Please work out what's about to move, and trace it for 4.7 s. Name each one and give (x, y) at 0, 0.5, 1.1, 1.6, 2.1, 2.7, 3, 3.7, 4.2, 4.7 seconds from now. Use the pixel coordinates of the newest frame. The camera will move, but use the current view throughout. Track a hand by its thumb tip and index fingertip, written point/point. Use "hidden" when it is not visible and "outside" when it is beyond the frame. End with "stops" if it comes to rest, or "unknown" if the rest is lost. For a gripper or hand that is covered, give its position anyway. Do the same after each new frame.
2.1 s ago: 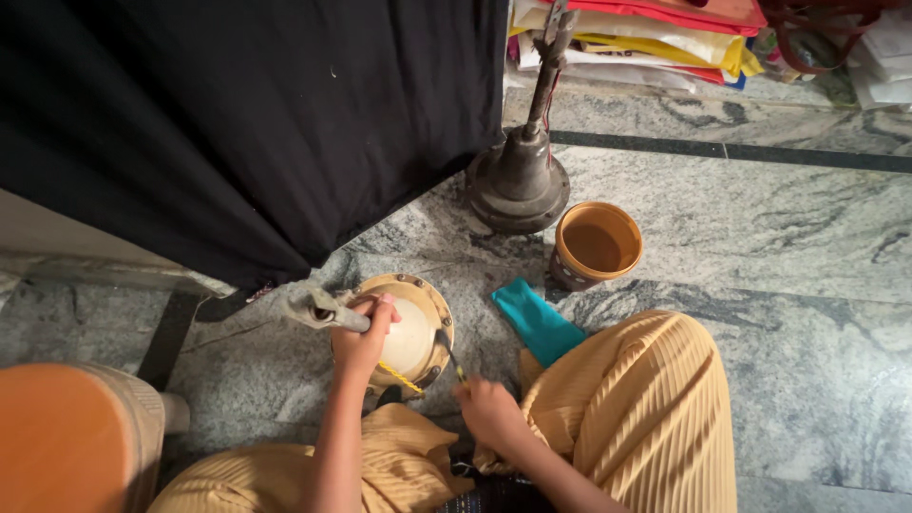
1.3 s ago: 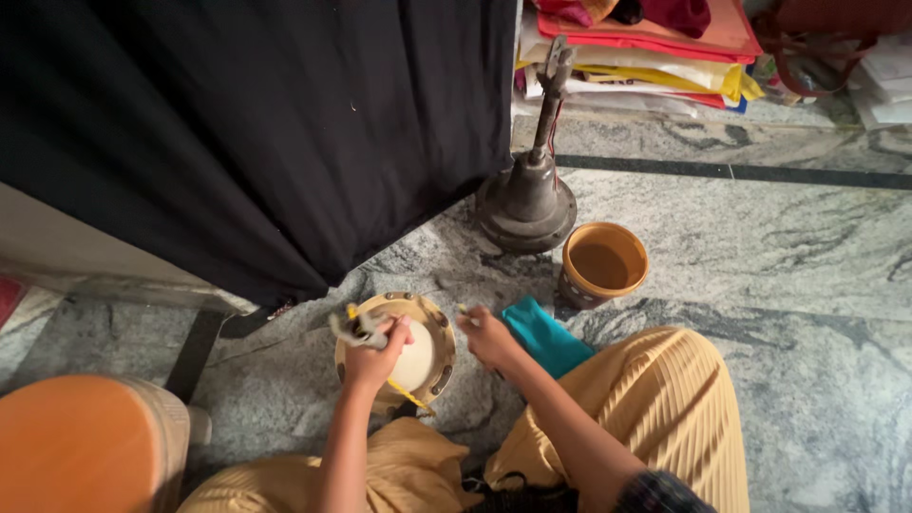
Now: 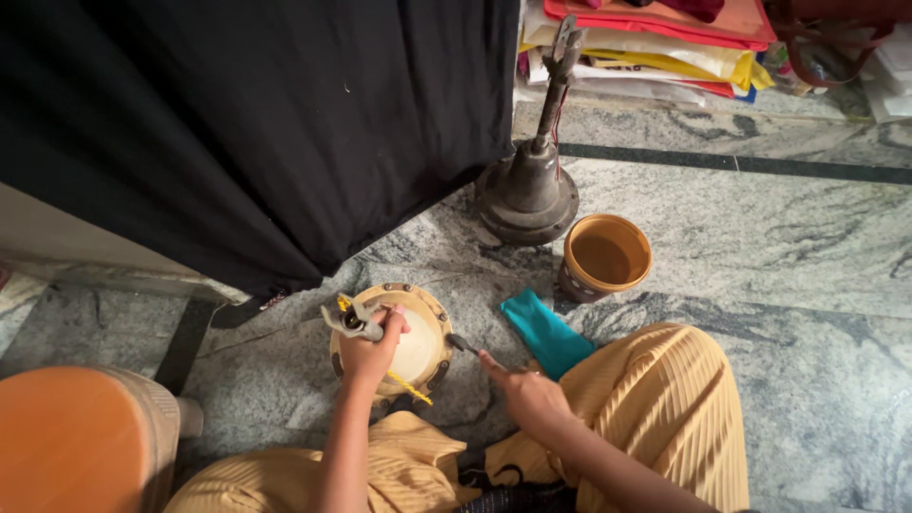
dark toothbrush: (480, 356) (469, 331) (443, 310) (452, 297) (476, 332) (494, 330) (487, 347) (500, 320) (480, 317) (460, 295)
left hand: (400, 310)/(404, 328) (405, 308)/(408, 325) (408, 318)/(408, 332) (425, 316)/(424, 324) (402, 284)/(403, 292) (401, 305)/(409, 320) (394, 302)/(404, 316) (396, 309)/(405, 324) (411, 315)/(417, 326) (402, 314)/(410, 328)
right hand: (517, 393)/(483, 352) (493, 364)/(471, 329) (453, 330)/(434, 306) (468, 319)/(448, 293) (497, 353)/(475, 328) (514, 357)/(494, 330) (521, 360)/(494, 346) (515, 337)/(497, 333) (511, 329)/(482, 314) (482, 316)/(458, 295)

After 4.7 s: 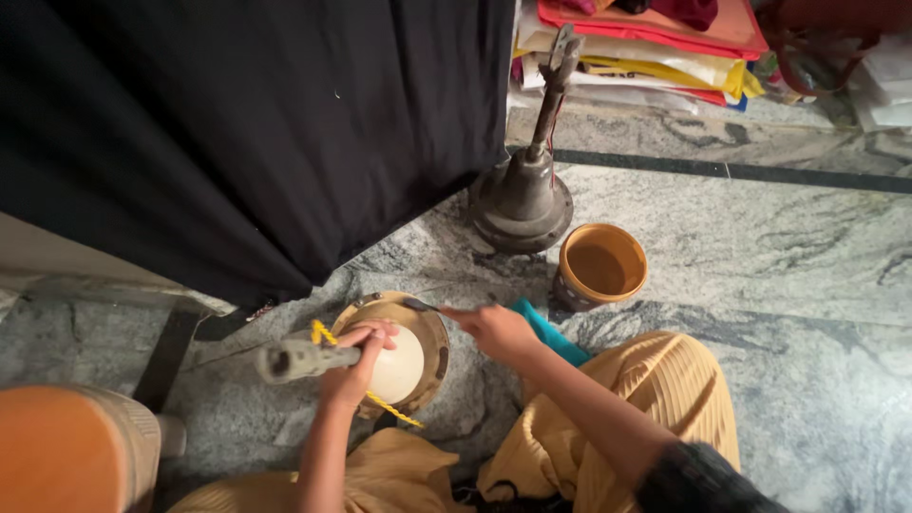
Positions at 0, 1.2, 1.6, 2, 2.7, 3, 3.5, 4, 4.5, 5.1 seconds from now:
dark toothbrush: (442, 311) (440, 319) (462, 340) (448, 317) (447, 313) (488, 350) (470, 370) (503, 338) (496, 337) (473, 351)
left hand: (382, 334)/(391, 347) (398, 314)/(380, 306) (393, 319)/(380, 305) (393, 323)/(391, 306) stops
right hand: (465, 332)/(440, 311) (458, 341)/(437, 320) (479, 359)/(462, 334) (469, 338)/(447, 314) (464, 337)/(446, 310) (507, 372)/(486, 345) (492, 398)/(470, 367) (530, 373)/(505, 339) (509, 357)/(496, 347) (503, 370)/(478, 351)

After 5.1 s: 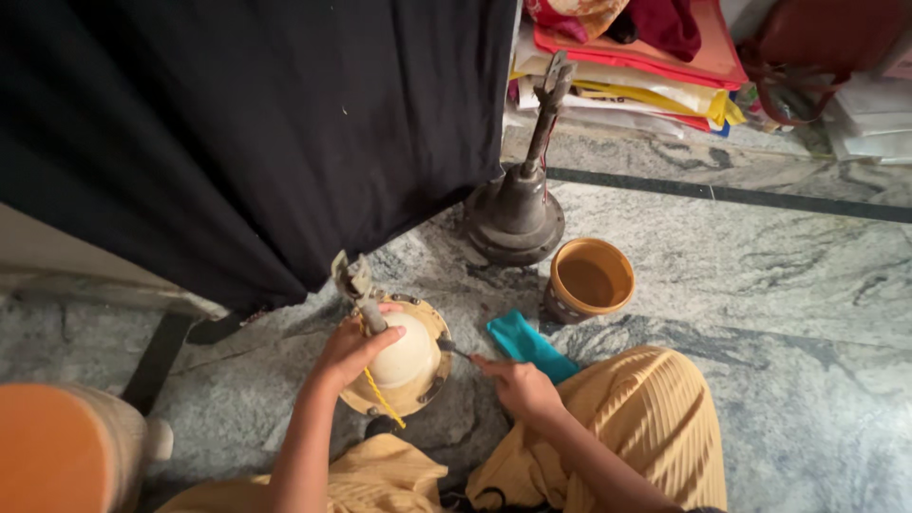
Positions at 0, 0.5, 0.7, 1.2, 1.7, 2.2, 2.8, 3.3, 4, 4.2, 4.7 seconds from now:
dark toothbrush: (472, 358) (465, 346) (431, 312) (467, 305) (461, 289) (449, 319) (465, 357) (460, 359) (460, 333) (439, 308) (445, 298)
right hand: (501, 377)/(477, 358) (489, 366)/(469, 342) (455, 327)/(437, 310) (480, 325)/(471, 304) (476, 309)/(452, 284) (471, 337)/(445, 313) (482, 380)/(462, 351) (470, 380)/(458, 351) (474, 350)/(459, 327) (453, 324)/(436, 303) (455, 314)/(442, 294)

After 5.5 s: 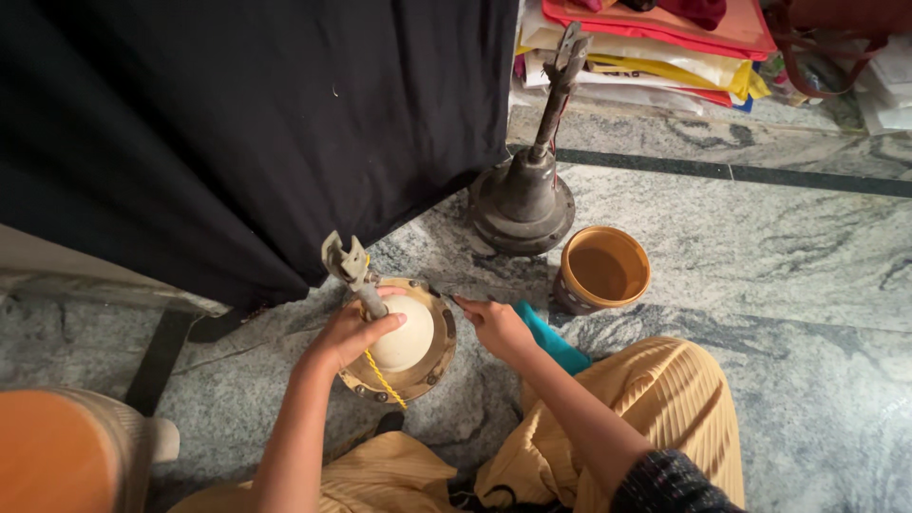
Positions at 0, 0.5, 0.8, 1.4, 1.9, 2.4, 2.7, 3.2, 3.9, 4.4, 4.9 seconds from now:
dark toothbrush: (457, 301) (459, 317) (416, 294) (466, 325) (467, 328) (462, 341) (460, 330) (459, 328) (465, 337) (425, 333) (468, 341)
left hand: (402, 319)/(401, 296) (403, 321)/(405, 297) (403, 323)/(403, 297) (399, 310)/(397, 286) (405, 311)/(398, 289) (396, 310)/(384, 288) (395, 318)/(390, 295) (403, 323)/(396, 299) (416, 318)/(398, 299) (409, 313)/(396, 299) (411, 320)/(378, 297)
right hand: (470, 315)/(455, 295) (472, 331)/(458, 312) (430, 306)/(413, 290) (482, 342)/(467, 323) (487, 347)/(464, 324) (482, 365)/(461, 338) (472, 349)/(453, 323) (474, 350)/(454, 324) (472, 354)/(460, 331) (452, 371)/(435, 343) (483, 366)/(467, 337)

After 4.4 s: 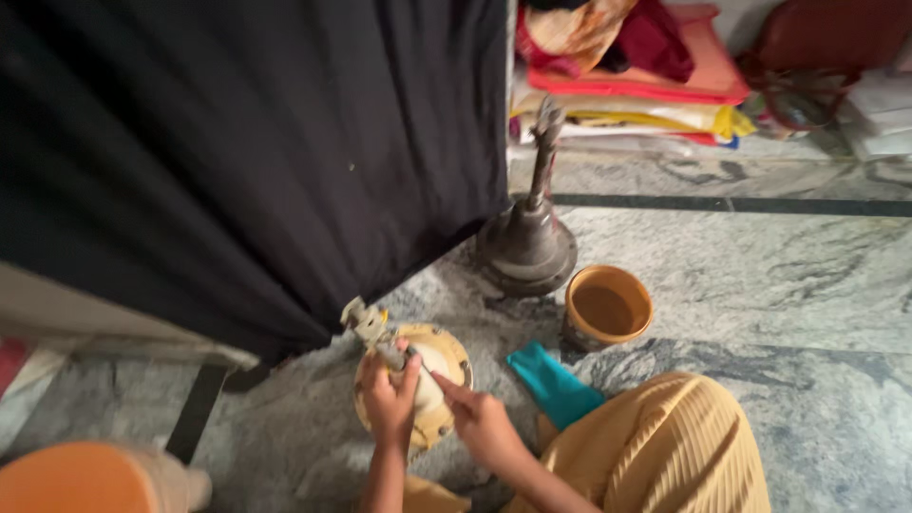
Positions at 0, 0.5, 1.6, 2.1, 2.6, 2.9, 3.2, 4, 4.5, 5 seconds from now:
dark toothbrush: (433, 375) (475, 381) (456, 351) (464, 349) (472, 404) (481, 362) (452, 344) (477, 387) (435, 344) (475, 367)
left hand: (415, 355)/(403, 343) (417, 363)/(386, 341) (409, 385)/(389, 354) (409, 383)/(390, 346) (411, 380)/(388, 355) (411, 347)/(374, 337) (400, 340)/(373, 337) (403, 348)/(400, 343) (411, 353)/(407, 345) (414, 340)/(408, 335)
right hand: (461, 413)/(443, 385) (491, 407)/(474, 378) (482, 371)/(458, 350) (486, 363)/(462, 347) (502, 426)/(474, 403) (494, 382)/(479, 360) (467, 357)/(453, 339) (500, 413)/(475, 385) (441, 363)/(428, 346) (494, 393)/(476, 365)

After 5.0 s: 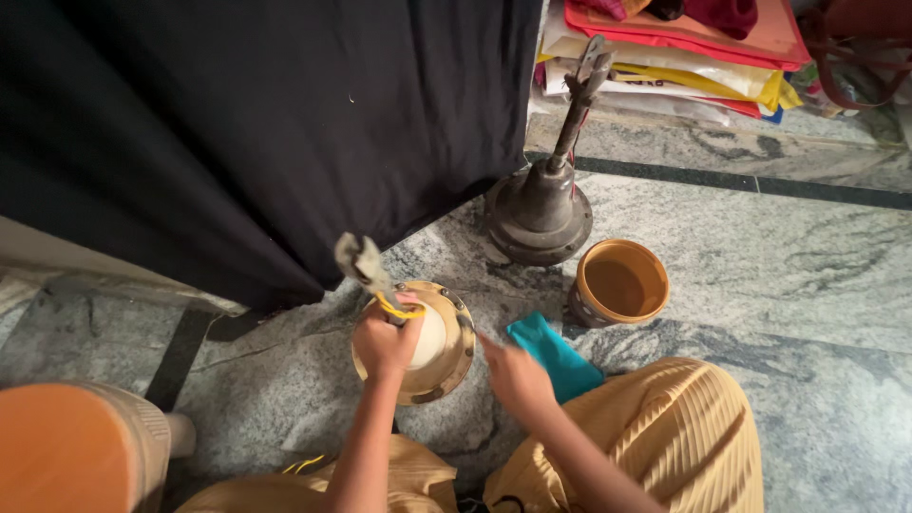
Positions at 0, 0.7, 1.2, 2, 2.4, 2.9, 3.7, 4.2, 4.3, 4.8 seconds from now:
cream ceiling fan motor with rod: (412, 335) (412, 338) (417, 336) (423, 336) (421, 338) (426, 339) (433, 338) (438, 344) stops
dark toothbrush: (479, 336) (475, 331) (481, 353) (490, 371) (478, 328) (477, 322) (488, 333) (481, 312) (486, 321) (510, 385)
left hand: (419, 306)/(413, 300) (416, 302)/(402, 301) (412, 295)/(399, 302) (421, 295)/(409, 303) (427, 299)/(414, 310) (432, 302)/(412, 307) (434, 299)/(419, 310) (447, 315)/(443, 308) (447, 315)/(442, 308) (446, 322)/(445, 315)
right hand: (497, 363)/(480, 334) (489, 353)/(473, 332) (493, 386)/(480, 353) (508, 405)/(490, 366) (490, 351)/(472, 322) (482, 338)/(468, 313) (496, 351)/(481, 325) (496, 324)/(480, 307) (500, 340)/(487, 321) (525, 403)/(508, 382)

